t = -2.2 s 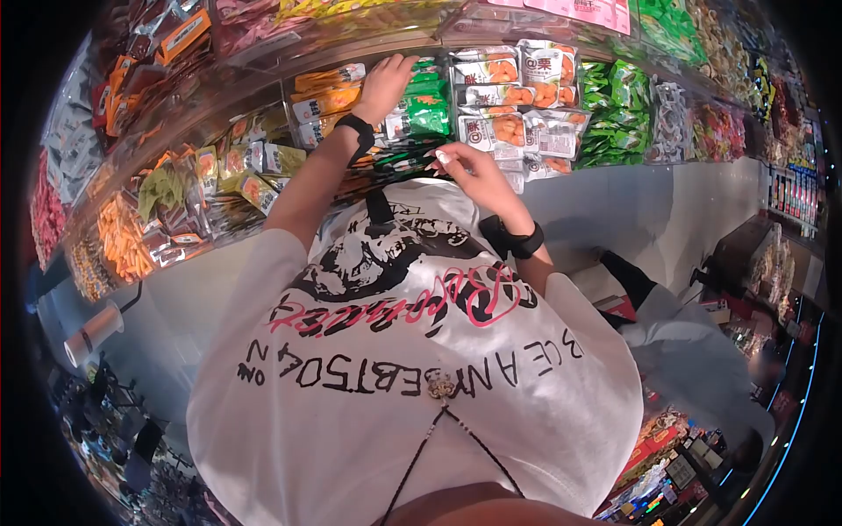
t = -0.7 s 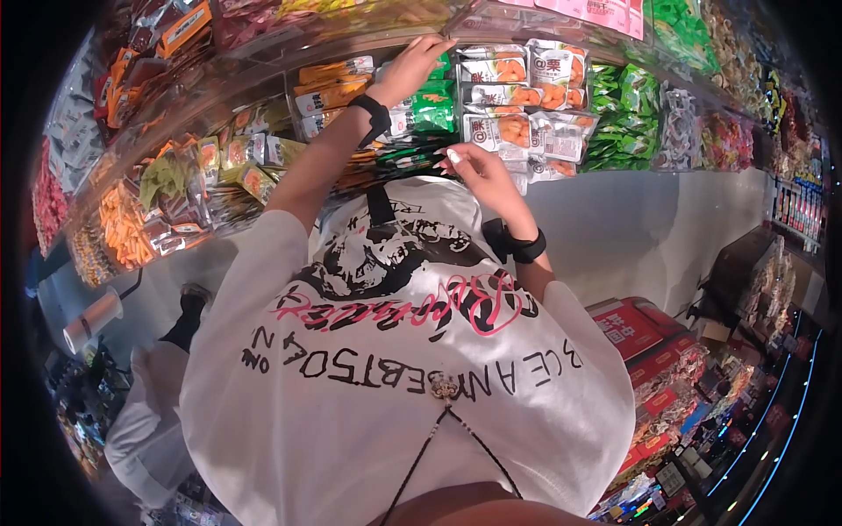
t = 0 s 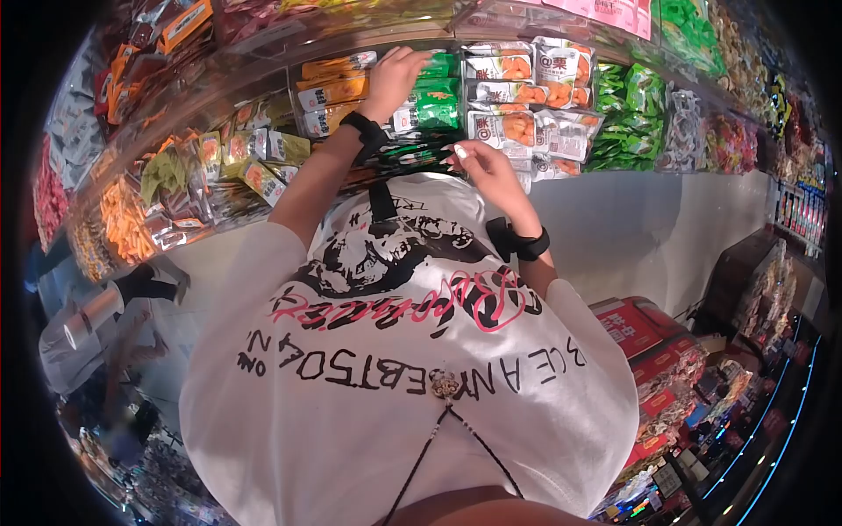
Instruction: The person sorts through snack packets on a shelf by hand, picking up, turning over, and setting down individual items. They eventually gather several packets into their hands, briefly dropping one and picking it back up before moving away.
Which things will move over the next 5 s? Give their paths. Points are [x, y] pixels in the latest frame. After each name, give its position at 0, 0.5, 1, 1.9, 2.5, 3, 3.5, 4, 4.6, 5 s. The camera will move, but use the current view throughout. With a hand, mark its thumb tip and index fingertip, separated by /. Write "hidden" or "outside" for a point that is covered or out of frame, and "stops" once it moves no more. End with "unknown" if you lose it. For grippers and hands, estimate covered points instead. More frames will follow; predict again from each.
left hand: [424, 71]/[430, 58] [430, 84]/[438, 62] [431, 92]/[424, 58] [414, 83]/[410, 76] [417, 107]/[423, 82] [429, 88]/[425, 78] [433, 91]/[433, 80] [424, 82]/[433, 54] [429, 138]/[441, 113] [427, 149]/[438, 128]

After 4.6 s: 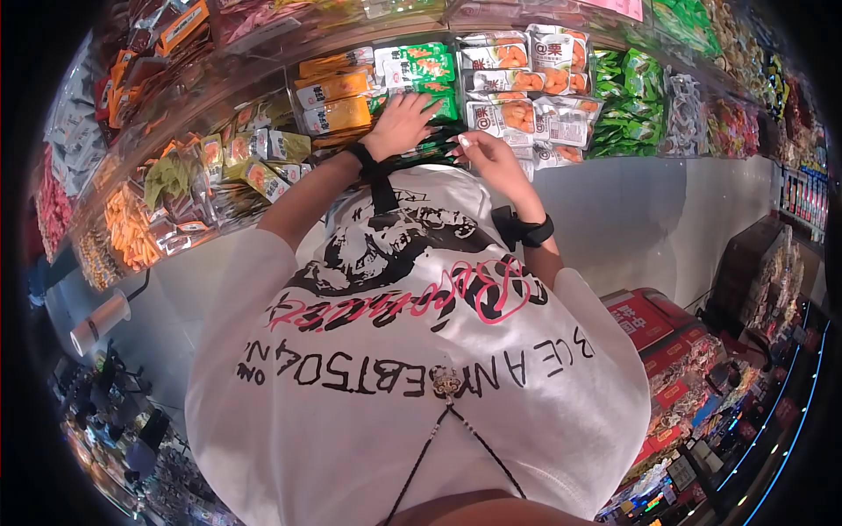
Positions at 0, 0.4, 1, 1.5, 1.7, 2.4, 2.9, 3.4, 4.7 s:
green and white snack packet: hidden hidden [423, 128] [419, 139] [421, 138] [407, 134] [409, 148] [419, 108] [420, 109]
left hand: [429, 130]/[439, 104] [428, 141]/[438, 119] [418, 142]/[422, 124] [426, 137]/[427, 114] [418, 154]/[426, 120] [386, 134]/[389, 117] [382, 114]/[417, 117] [418, 118]/[413, 102] [398, 148]/[397, 139]
right hand: [464, 146]/[457, 141] [464, 132]/[454, 132] [476, 146]/[466, 147] [481, 152]/[473, 154] [494, 151]/[485, 152] [425, 151]/[429, 139] [412, 159]/[407, 146] [489, 119]/[468, 128] [425, 137]/[432, 129]

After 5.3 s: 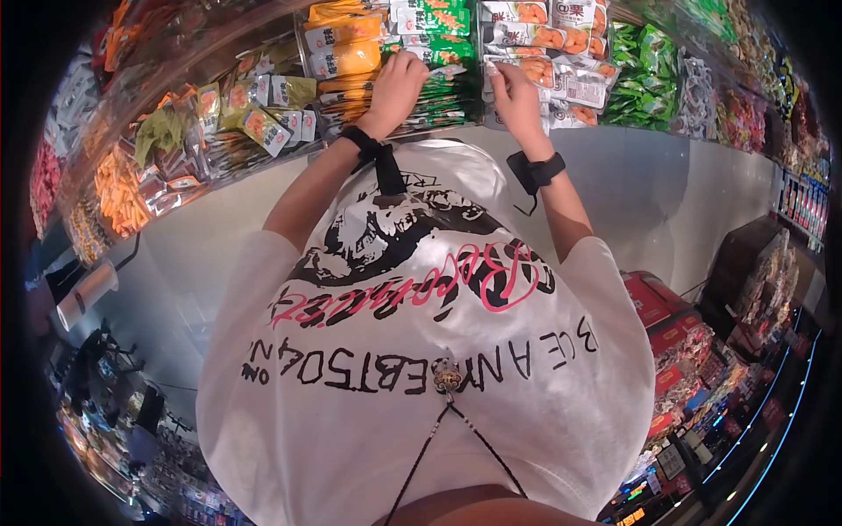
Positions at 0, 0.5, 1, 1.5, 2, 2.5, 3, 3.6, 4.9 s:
orange and white snack packet: [343, 32] [343, 32] [343, 32] [343, 32] [343, 32] [343, 32] [341, 83] [344, 47] [357, 41]
left hand: [428, 77]/[424, 74] [378, 62]/[381, 57] [355, 111]/[355, 105] [375, 109]/[377, 100] [365, 117]/[363, 111] [324, 101]/[338, 96] [345, 78]/[354, 78] [323, 52]/[344, 40] [361, 64]/[356, 53]
right hand: [486, 72]/[487, 69] [446, 62]/[457, 52] [441, 80]/[449, 56] [428, 71]/[441, 61] [418, 51]/[431, 52] [355, 54]/[387, 58] [364, 37]/[366, 24] [354, 53]/[359, 58] outside

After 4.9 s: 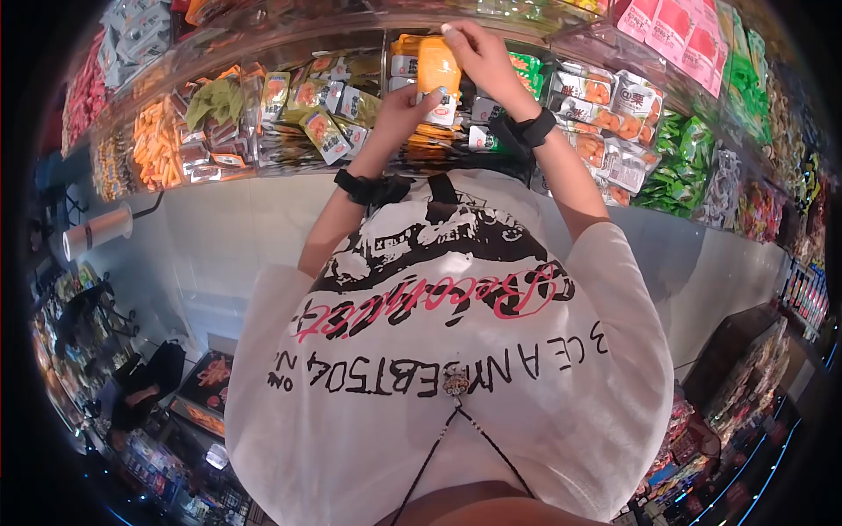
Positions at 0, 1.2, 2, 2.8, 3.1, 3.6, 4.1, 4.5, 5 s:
orange and white snack packet: [438, 79] [434, 95] [430, 93] [427, 93] [426, 99] [367, 142] [364, 159] [368, 157] [366, 131]
orange and white snack packet: hidden [440, 43] [438, 44] [428, 41] [431, 47] [427, 45] [433, 41] [414, 43] [391, 127]
left hand: [443, 107]/[438, 93] [419, 106]/[434, 84] [433, 122]/[430, 85] [426, 116]/[424, 83] [429, 121]/[441, 74] [377, 148]/[369, 141] [372, 164]/[366, 157] [378, 162]/[371, 155] [364, 125]/[376, 118]
right hand: [442, 39]/[440, 37] [465, 88]/[462, 87] [461, 47]/[479, 47] [457, 53]/[460, 44] [459, 95]/[459, 89] [445, 48]/[463, 48] [466, 30]/[474, 29] [411, 45]/[409, 33] [417, 88]/[424, 86]

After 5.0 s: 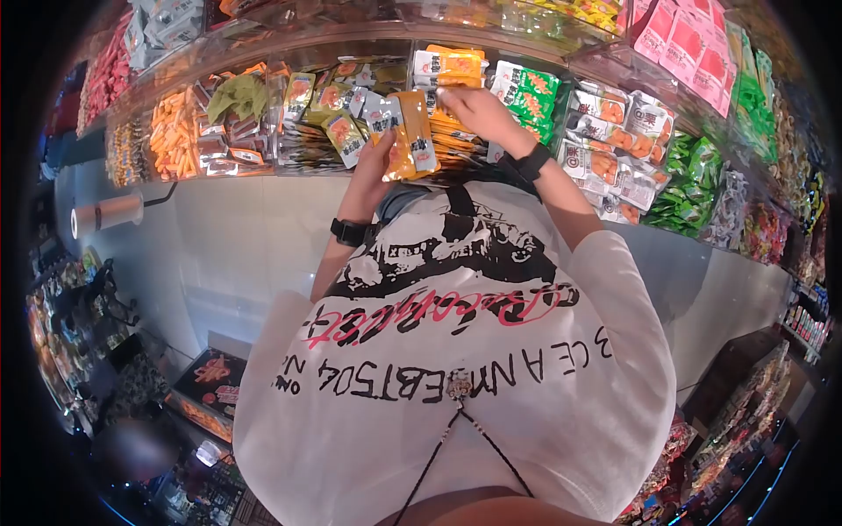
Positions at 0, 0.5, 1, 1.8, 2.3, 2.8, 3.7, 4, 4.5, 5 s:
orange and white snack packet: [388, 137] [399, 115] [380, 128] [390, 108] [378, 115] [394, 93] [418, 78] [440, 78] [447, 81] [447, 99]
orange and white snack packet: [417, 133] [456, 91] [448, 63] [461, 59] stops
orange and white snack packet: hidden [427, 111] [412, 126] [430, 99] [448, 73] [456, 71] stops
orange and white snack packet: hidden hidden [396, 128] [404, 108] [393, 117] [435, 88] [451, 95] [456, 70] [452, 81] [452, 81]
left hand: [389, 129]/[401, 124] [405, 106]/[412, 101] [387, 121]/[395, 116] [395, 99]/[401, 93] [383, 104]/[398, 90] [401, 88]/[409, 83] [423, 77]/[433, 77] [449, 65]/[456, 66] [454, 65]/[472, 83] [422, 155]/[425, 149]
right hand: [443, 97]/[449, 96] [473, 99]/[480, 114] [430, 45]/[432, 65] [443, 104]/[456, 117] [470, 92]/[460, 72] [452, 99]/[452, 109] [462, 80]/[463, 83] [485, 57]/[495, 46] [489, 89]/[488, 73] [473, 54]/[494, 73]

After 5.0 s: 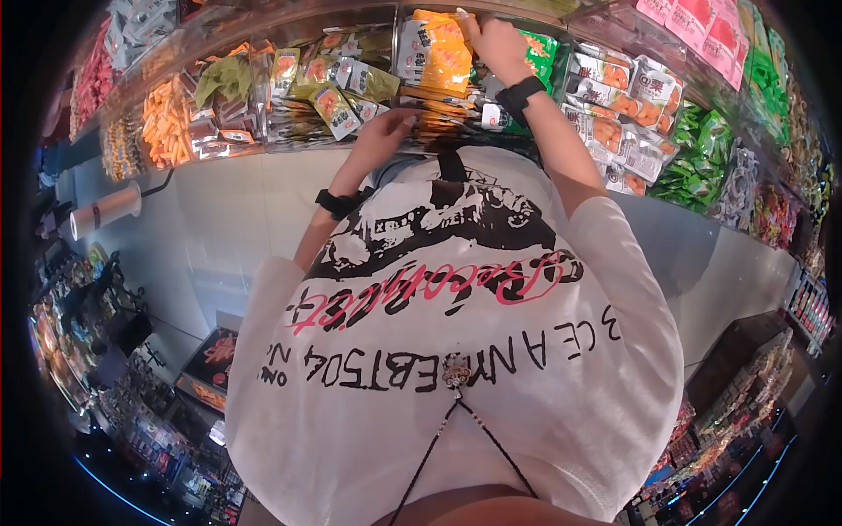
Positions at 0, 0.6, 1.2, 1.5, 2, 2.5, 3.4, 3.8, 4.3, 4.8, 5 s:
orange and white snack packet: hidden [432, 105] [436, 105] [387, 124] [394, 120] [371, 152] [385, 138] [407, 130] [408, 81] [361, 83] [352, 117]
bunch of orange and white snack packets: hidden hidden hidden [435, 105] [435, 105] [431, 109] [435, 73] [396, 76] [419, 67] [379, 67] [367, 98]
left hand: [411, 123]/[414, 116] [443, 141]/[452, 123] [415, 127]/[411, 115] [385, 123]/[383, 110] [364, 105]/[386, 95] [347, 132]/[364, 125] [351, 115]/[383, 106] [353, 92]/[398, 79] [406, 70]/[421, 64] [359, 76]/[376, 63] [349, 110]/[368, 95]
right hand: [462, 16]/[486, 36] [458, 109]/[467, 109] [461, 86]/[470, 91] [451, 105]/[470, 107] [429, 137]/[444, 146] [442, 124]/[463, 111] [462, 88]/[479, 94] [430, 84]/[448, 109] [433, 80]/[452, 97] [452, 154]/[462, 137] [450, 132]/[459, 113]

